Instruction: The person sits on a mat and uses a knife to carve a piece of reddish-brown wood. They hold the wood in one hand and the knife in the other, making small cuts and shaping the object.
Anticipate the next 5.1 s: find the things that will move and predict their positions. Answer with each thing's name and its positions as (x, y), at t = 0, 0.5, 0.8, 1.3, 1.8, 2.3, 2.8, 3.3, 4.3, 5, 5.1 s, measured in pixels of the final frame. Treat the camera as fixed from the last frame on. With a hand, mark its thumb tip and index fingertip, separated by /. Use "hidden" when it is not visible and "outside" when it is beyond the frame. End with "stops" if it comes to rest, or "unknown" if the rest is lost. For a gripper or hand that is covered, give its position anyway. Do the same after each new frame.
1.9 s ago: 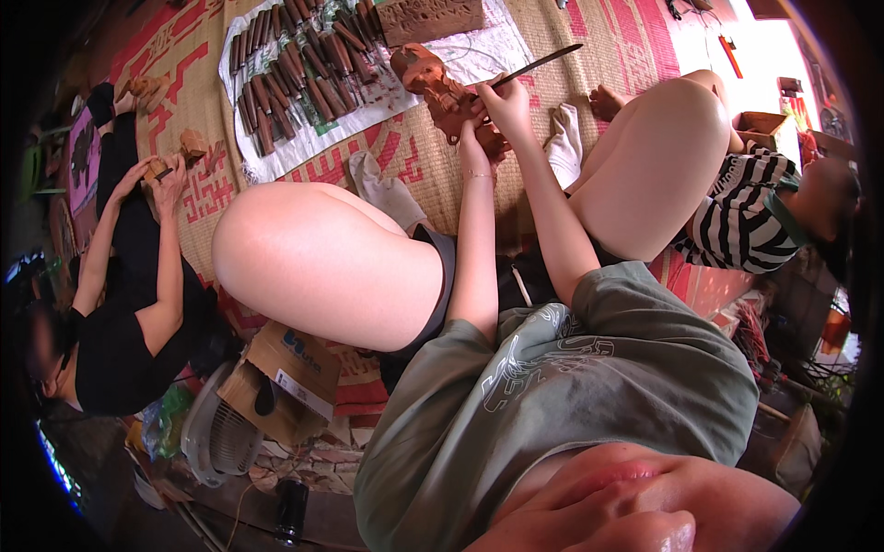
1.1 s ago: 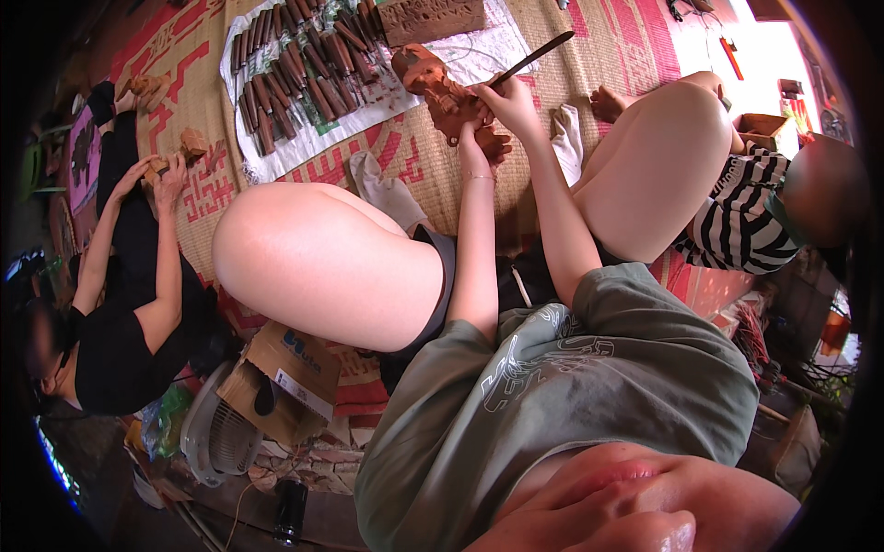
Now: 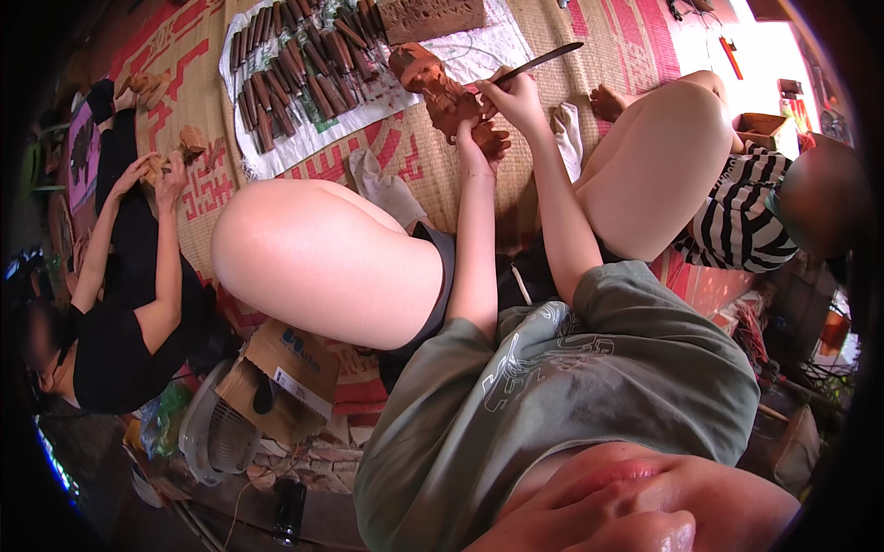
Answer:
reddish-brown wooden figurine: (442, 95) (444, 95) (444, 96) (444, 96) (447, 96) (452, 93) (449, 92) (445, 93) (454, 93) stops
long dark carving knife: (528, 66) (511, 56) (507, 66) (522, 59) (540, 61) (503, 52) (490, 56) (497, 53) (523, 73) (512, 76) (506, 75)
left hand: (472, 117)/(492, 123) (474, 117)/(492, 121) (472, 121)/(487, 123) (476, 118)/(492, 121) (476, 117)/(489, 124) (490, 121)/(489, 137) (488, 122)/(488, 138) (479, 121)/(482, 141) (488, 129)/(491, 145) (483, 133)/(455, 141) (475, 124)/(450, 136)
right hand: (478, 83)/(484, 91) (474, 91)/(476, 88) (483, 83)/(479, 80) (481, 82)/(481, 88) (493, 75)/(495, 75) (464, 90)/(472, 86) (461, 96)/(468, 94) (459, 85)/(460, 84) (498, 71)/(491, 78) (497, 78)/(488, 83) (495, 77)/(486, 82)

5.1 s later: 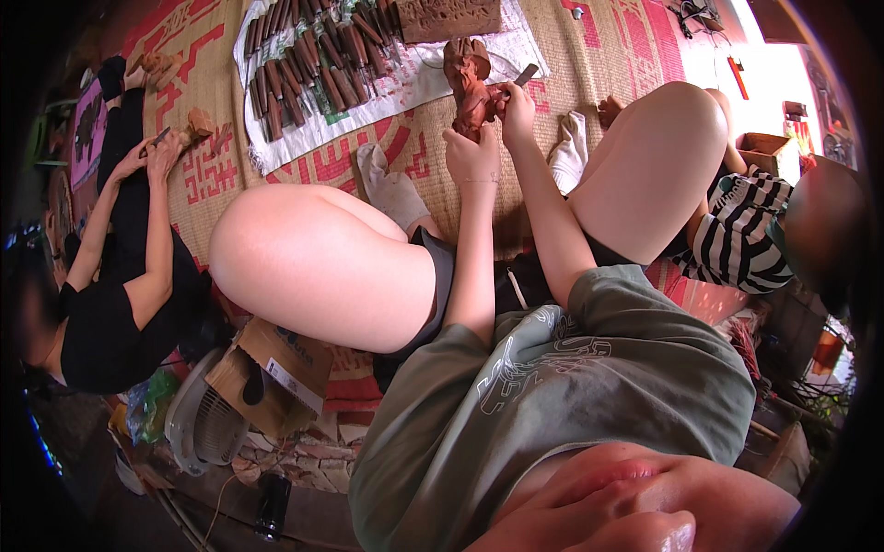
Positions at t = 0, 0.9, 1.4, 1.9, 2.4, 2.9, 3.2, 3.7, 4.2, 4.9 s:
reddish-brown wooden figurine: (474, 91) (493, 106) (470, 118) (474, 123) (466, 129) (464, 128) stops
long dark carving knife: (519, 80) (531, 60) (515, 58) (514, 89) (459, 129) (459, 147) (458, 125) (508, 95) (534, 164) (524, 161)
left hand: (487, 126)/(460, 136) (499, 124)/(472, 120) (462, 123)/(438, 129) (464, 138)/(432, 138) (432, 145)/(407, 131) (441, 140)/(403, 125) (429, 128)/(400, 120) (427, 135)/(402, 117) (417, 133)/(389, 135) (420, 131)/(409, 158)
right hand: (508, 82)/(500, 86) (515, 65)/(504, 70) (495, 71)/(484, 78) (503, 131)/(502, 145) (473, 187)/(478, 189) (476, 197)/(472, 199) (471, 181)/(470, 183) (483, 126)/(484, 131) (481, 132)/(486, 135) (464, 137)/(474, 140)

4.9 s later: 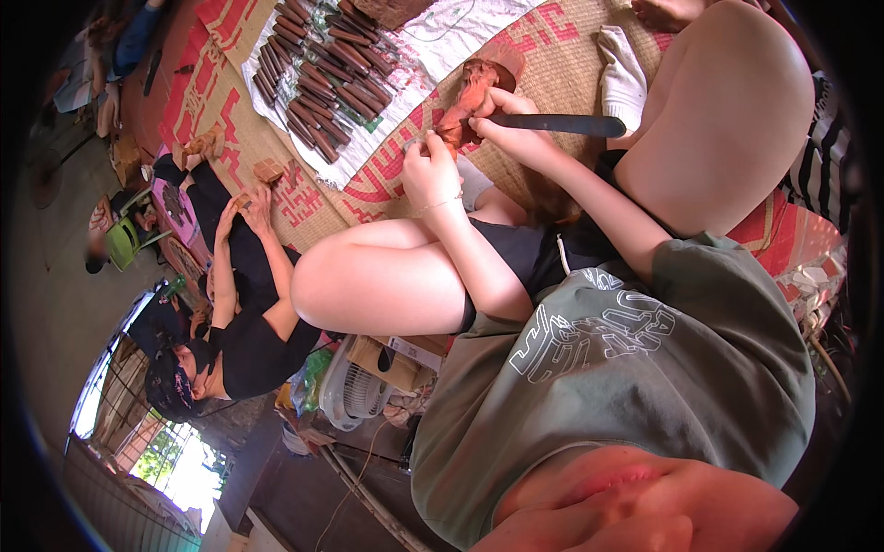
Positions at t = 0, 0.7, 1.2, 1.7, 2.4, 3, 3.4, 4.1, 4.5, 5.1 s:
long dark carving knife: (548, 123) (549, 122) (553, 101) (551, 108) (549, 111) (549, 109) (547, 106) (558, 101) (556, 97) (552, 90)
left hand: (431, 133)/(439, 154) (431, 134)/(440, 154) (429, 131)/(433, 148) (434, 129)/(436, 146) (441, 131)/(443, 147) (439, 131)/(440, 148) (439, 132)/(442, 149) (440, 131)/(441, 145) (440, 134)/(437, 144) (452, 127)/(447, 147)
right hand: (473, 123)/(487, 121) (483, 121)/(495, 120) (484, 116)/(500, 117) (472, 119)/(485, 118) (472, 122)/(485, 121) (479, 115)/(493, 115) (480, 117)/(493, 115) (486, 110)/(494, 111) (483, 114)/(495, 114) (488, 107)/(500, 108)

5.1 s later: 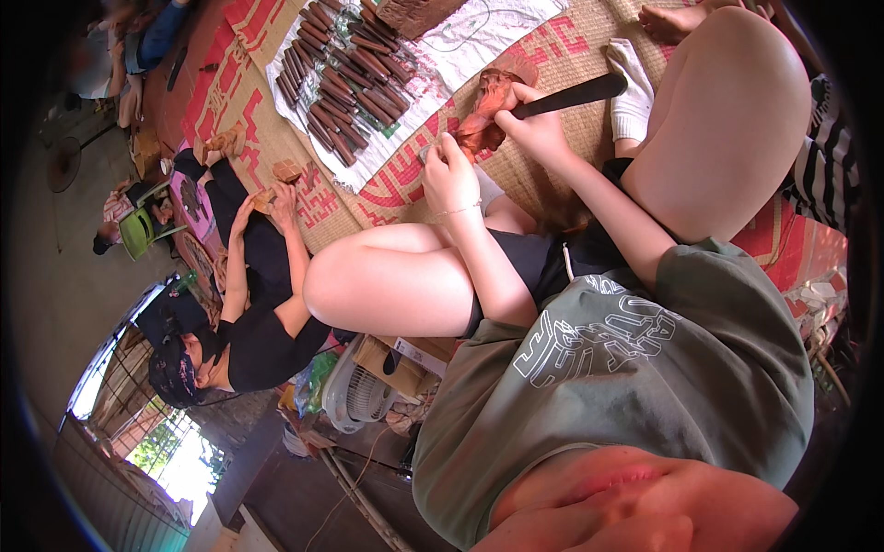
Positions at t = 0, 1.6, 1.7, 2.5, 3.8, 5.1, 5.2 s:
reddish-brown wooden figurine: (488, 110) (492, 114) (491, 114) (490, 124) stops
long dark carving knife: (561, 99) (580, 95) (581, 95) (517, 56) (498, 58) (521, 58) (521, 58)
left hand: (464, 133)/(460, 152) (493, 137)/(470, 145) (492, 135)/(469, 144) (481, 150)/(457, 130) (487, 148)/(473, 129) (454, 122)/(435, 129) (450, 124)/(432, 132)
right hand: (499, 115)/(510, 116) (500, 102)/(508, 102) (502, 101)/(508, 100) (500, 84)/(497, 89) (494, 97)/(494, 106) (496, 91)/(493, 97) (496, 92)/(493, 98)

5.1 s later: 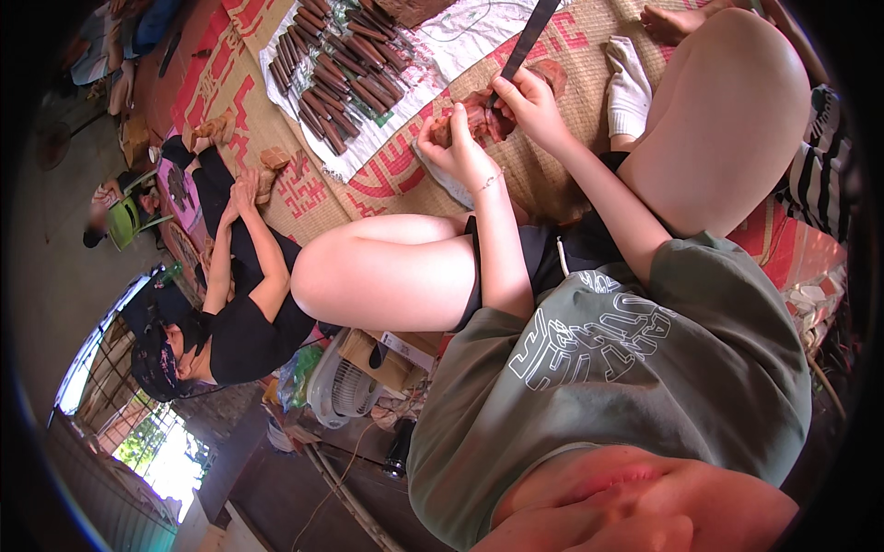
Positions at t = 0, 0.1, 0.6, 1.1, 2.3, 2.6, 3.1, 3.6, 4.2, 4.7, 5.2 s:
long dark carving knife: (522, 48) (522, 49) (515, 49) (506, 47) (567, 95) (566, 85) (565, 84) (565, 81) (560, 85) (560, 100) (562, 106)
left hand: (451, 109)/(431, 116) (447, 112)/(427, 120) (448, 119)/(427, 127) (452, 119)/(424, 124) (468, 114)/(420, 107) (476, 114)/(423, 103) (476, 118)/(422, 105) (472, 123)/(422, 108) (470, 122)/(424, 106) (468, 119)/(427, 107) (463, 120)/(424, 109)
right hand: (496, 79)/(492, 86) (495, 81)/(491, 87) (491, 87)/(489, 94) (486, 91)/(483, 101) (495, 96)/(510, 92) (494, 100)/(500, 97) (495, 99)/(505, 103) (495, 102)/(504, 103) (489, 105)/(498, 104) stops

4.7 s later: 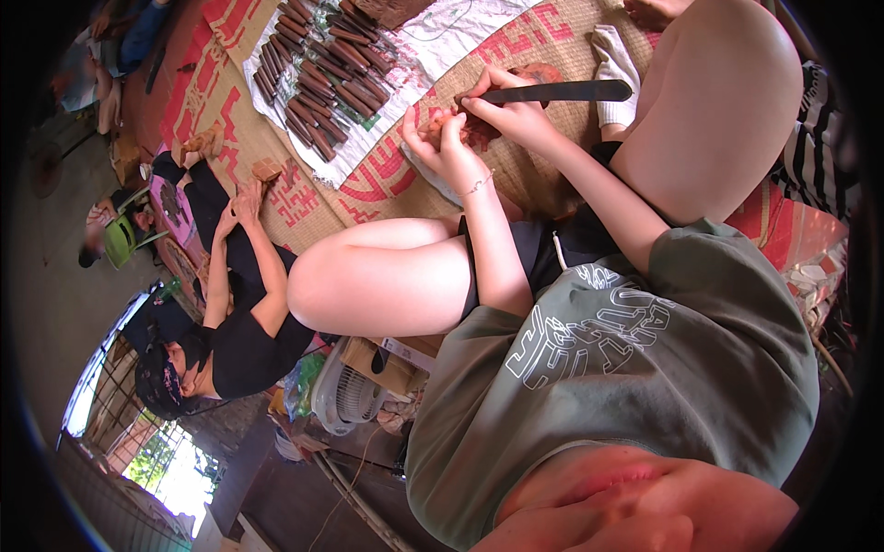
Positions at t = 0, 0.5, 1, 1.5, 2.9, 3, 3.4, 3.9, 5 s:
long dark carving knife: (547, 92) (549, 99) (551, 89) (553, 82) (554, 76) (553, 74) (554, 72) (552, 69) (541, 73)

